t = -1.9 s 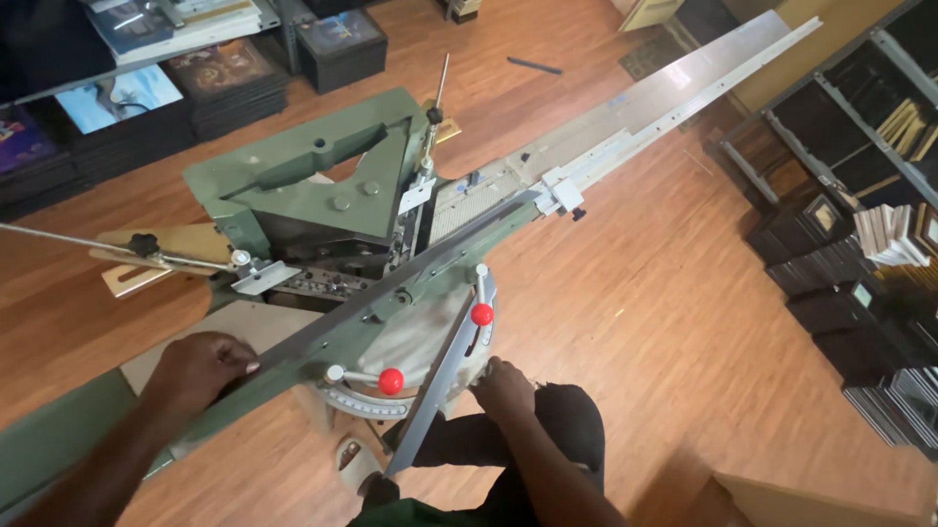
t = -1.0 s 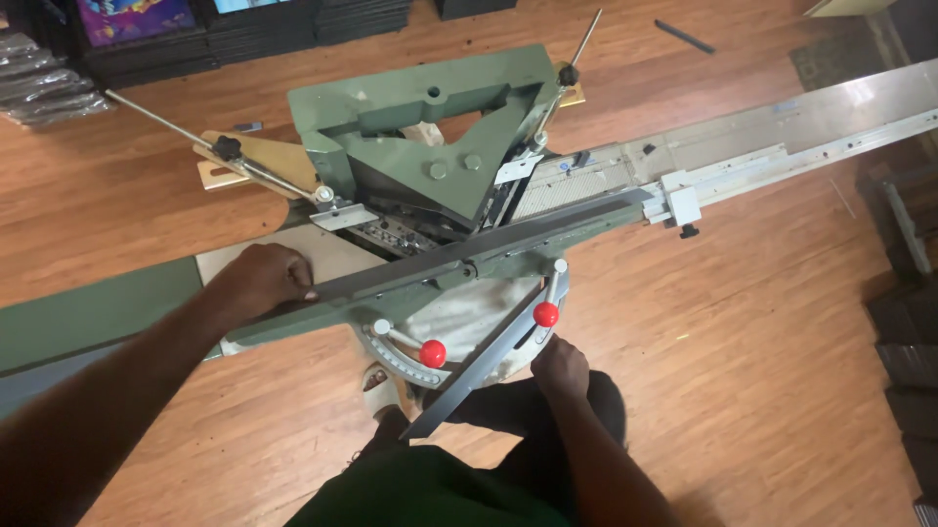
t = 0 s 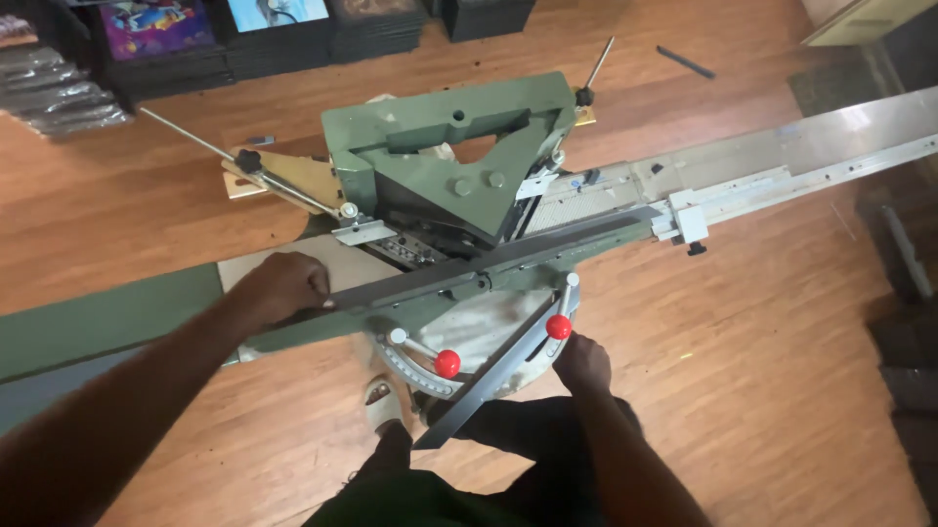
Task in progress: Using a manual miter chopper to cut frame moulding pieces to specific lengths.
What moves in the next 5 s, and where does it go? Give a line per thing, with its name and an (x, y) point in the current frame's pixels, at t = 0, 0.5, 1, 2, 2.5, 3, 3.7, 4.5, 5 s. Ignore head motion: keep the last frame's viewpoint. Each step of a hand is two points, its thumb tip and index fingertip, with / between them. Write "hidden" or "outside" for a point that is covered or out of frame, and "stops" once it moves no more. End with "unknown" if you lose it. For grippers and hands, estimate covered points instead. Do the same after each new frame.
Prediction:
long grey moulding strip: (359, 294) (355, 292) (357, 293) (356, 292) (354, 296) (357, 286) (369, 284) (391, 277) (400, 293)
short grey mitred moulding piece: hidden hidden hidden hidden hidden (574, 221) (574, 230) (684, 200) (546, 375)
feed lever with red ball knob: (576, 354) (567, 364) (571, 352) (580, 347) (592, 321) (569, 370) (570, 396) (570, 396) hidden
green triangular cutter head: (472, 186) (453, 197) (466, 182) (472, 178) (464, 218) (459, 185) (500, 161) stops
left hand: (330, 306)/(322, 300) (330, 303)/(321, 298) (327, 303)/(319, 296) (328, 301)/(318, 297) (328, 302)/(317, 296) (329, 292)/(320, 288) (347, 290)/(333, 286) (376, 290)/(357, 281) (380, 283)/(374, 281)
right hand: (561, 347)/(564, 347) (554, 351)/(555, 353) (557, 344)/(561, 345) (557, 337)/(564, 337) (576, 317)/(581, 315) (557, 353)/(558, 355) (620, 212)/(609, 193) (714, 235)/(711, 233) (559, 372)/(553, 376)

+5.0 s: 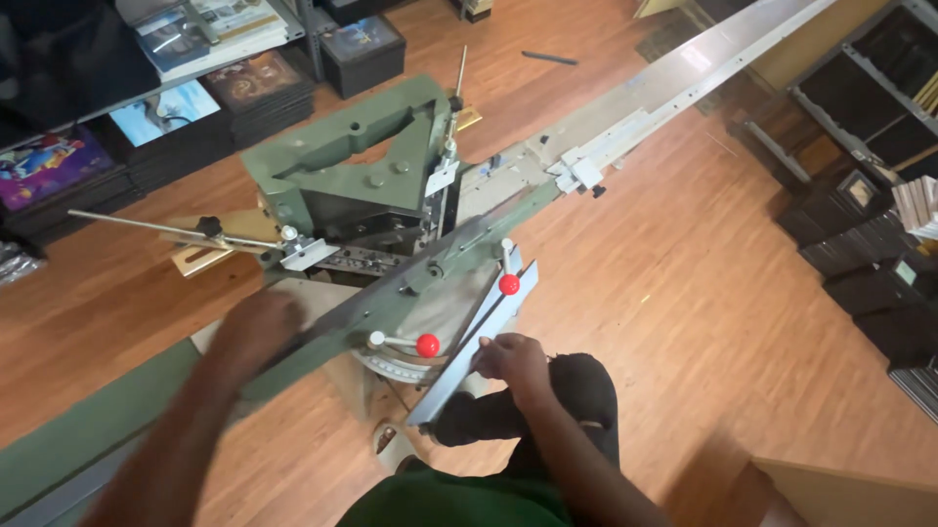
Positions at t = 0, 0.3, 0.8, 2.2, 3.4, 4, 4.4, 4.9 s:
long grey moulding strip: (325, 322) (310, 331) (308, 327) (302, 332) (291, 343) (290, 342) (286, 342) (283, 335)
short grey mitred moulding piece: (476, 319) (449, 325) (420, 309) stops
short grey mitred moulding piece: (473, 344) (461, 334) (455, 348) (418, 316) stops
feed lever with red ball knob: hidden hidden hidden (502, 361) (506, 355) (510, 340) (506, 339) (513, 304)
green triangular cutter head: (378, 179) (378, 179) (378, 179) (378, 179) (364, 211) (361, 233) (361, 204) (359, 233)
left hand: (302, 319)/(298, 320) (280, 348)/(279, 343) (284, 334)/(282, 333) (280, 350)/(268, 348) (268, 361)/(255, 359) (272, 356)/(256, 357) (269, 358)/(254, 357) (265, 352)/(247, 351)
right hand: (485, 338)/(485, 346) (469, 331)/(468, 342) (469, 343)/(468, 355) (488, 351)/(493, 348) (484, 355)/(491, 346) (480, 342)/(488, 338) (482, 345)/(484, 338) (493, 314)/(504, 311)

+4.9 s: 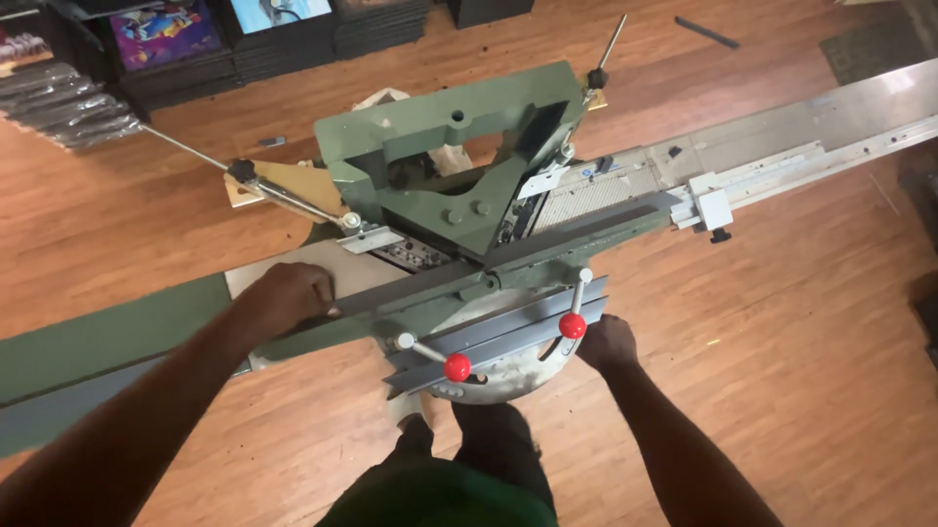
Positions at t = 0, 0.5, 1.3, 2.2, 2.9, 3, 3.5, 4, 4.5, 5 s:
long grey moulding strip: (359, 302) (361, 304) (363, 296) (352, 311) (438, 277) (452, 274) (436, 300) (406, 308) (403, 307) (385, 323)
short grey mitred moulding piece: hidden hidden hidden (590, 241) (670, 341) (597, 388) (548, 405) (518, 413) stops
feed lever with red ball knob: (601, 340) (581, 374) (610, 336) (587, 412) (587, 412) (587, 412) (587, 412) (587, 412) (582, 415) (602, 391)
green triangular cutter head: (463, 215) (479, 187) (476, 213) (502, 181) (502, 181) (502, 181) (502, 181) (502, 181) (502, 181) (478, 218)
left hand: (338, 314)/(321, 307) (338, 316)/(322, 311) (341, 305)/(327, 301) (325, 318)/(316, 316) (427, 273)/(424, 275) (442, 274)/(447, 261) (417, 293)/(419, 291) (373, 319)/(370, 311) (379, 312)/(375, 305) (364, 332)/(354, 327)
right hand: (571, 337)/(585, 337) (554, 364)/(557, 359) (571, 334)/(584, 327) (625, 236)/(615, 220) (670, 340)/(663, 359) (611, 377)/(608, 385) (550, 378)/(544, 387) (610, 438)/(601, 445) (569, 394)/(572, 397) (587, 375)/(590, 380)

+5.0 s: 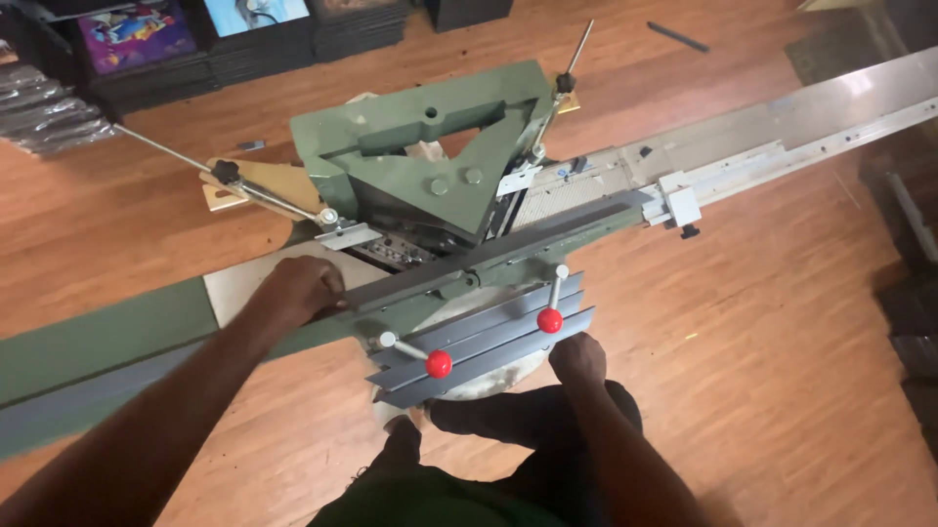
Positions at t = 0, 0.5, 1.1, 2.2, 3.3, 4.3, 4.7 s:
long grey moulding strip: (363, 294) (363, 291) (366, 300) (362, 298) (375, 301) (402, 259) (377, 278)
short grey mitred moulding piece: hidden hidden hidden hidden (560, 231) (686, 244) (517, 327)
feed lever with red ball knob: (573, 354) (569, 358) (584, 347) (590, 320) (548, 398) stops
green triangular cutter head: (448, 184) (438, 208) (454, 197) (446, 198) (448, 166) stops
left hand: (343, 303)/(333, 299) (341, 298)/(331, 294) (342, 309)/(333, 304) (332, 300)/(330, 301) (358, 313)/(329, 310) (395, 254)/(386, 254) (330, 288)/(337, 283)
right hand: (560, 342)/(563, 347) (557, 347)/(561, 354) (558, 329)/(570, 330) (561, 316)/(571, 312) (570, 366)/(575, 360) (688, 258)/(696, 260) (535, 324)/(531, 329)

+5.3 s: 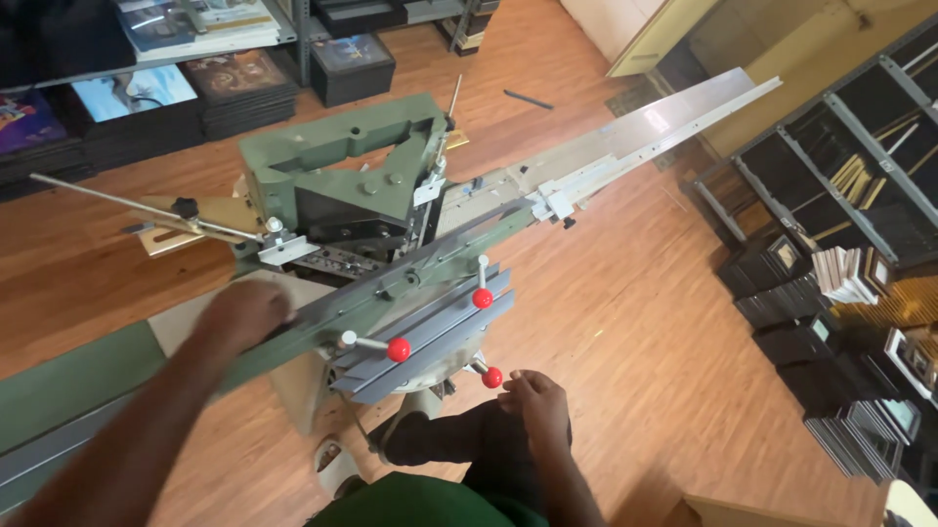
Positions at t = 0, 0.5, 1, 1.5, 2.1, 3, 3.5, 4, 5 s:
long grey moulding strip: (319, 307) (303, 315) (282, 336) (273, 336) (275, 341) (277, 331) stops
feed lever with red ball knob: (491, 376) (490, 367) (485, 353) (479, 356) (488, 346) (480, 355) (493, 333) (466, 374) (473, 375)
green triangular cutter head: (372, 186) (372, 186) (350, 205) (339, 226) (349, 210) (350, 195) (351, 230) (345, 189) (353, 206)
left hand: (286, 313)/(282, 310) (270, 331)/(270, 327) (256, 355)/(246, 351) (252, 351)/(241, 347) (252, 349)/(246, 346) (255, 346)/(249, 344) (261, 347)/(247, 341) (256, 342)/(250, 338) (262, 343)/(255, 340)
right hand: (517, 374)/(510, 377) (463, 389)/(483, 366) (482, 353)/(485, 359) (478, 355)/(481, 361) (482, 345)/(487, 350) (477, 345)/(479, 352) (478, 328)/(486, 323) (457, 375)/(461, 376) (467, 370)/(470, 373)

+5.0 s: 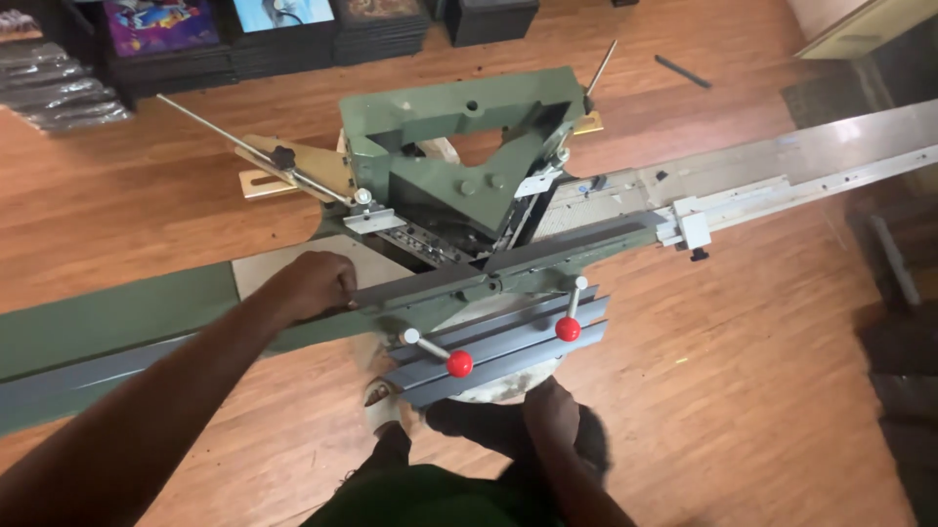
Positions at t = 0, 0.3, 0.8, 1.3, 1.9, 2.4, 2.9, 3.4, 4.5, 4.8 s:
long grey moulding strip: (374, 294) (374, 295) (370, 292) (374, 291) (367, 289) (377, 292) (373, 288) (365, 289) (447, 293) (395, 301)
short grey mitred moulding piece: hidden hidden hidden hidden hidden (583, 241) (591, 236) (598, 221) (521, 368) (521, 368)
feed lever with red ball knob: (548, 401) (592, 358) (589, 350) (574, 370) (603, 328) (556, 407) (572, 403) stops
green triangular cutter head: (475, 187) (494, 197) (466, 216) (485, 181) (471, 216) (489, 182) (508, 184) stops
left hand: (352, 301)/(347, 297) (349, 297)/(346, 296) (349, 299)/(342, 294) (347, 292)/(344, 291) (346, 293)/(342, 290) (355, 296)/(352, 289) (338, 296)/(344, 288) (338, 294)/(344, 284) (443, 295)/(447, 287) (355, 300)/(359, 303)
right hand: (539, 386)/(541, 390) (572, 341)/(582, 340) (563, 332)/(576, 334) (564, 363)/(566, 368) (568, 326)/(579, 321) (542, 388)/(547, 390) (641, 219)/(635, 210) (631, 210)/(629, 205) (559, 385)/(548, 390) (582, 410)/(570, 414)

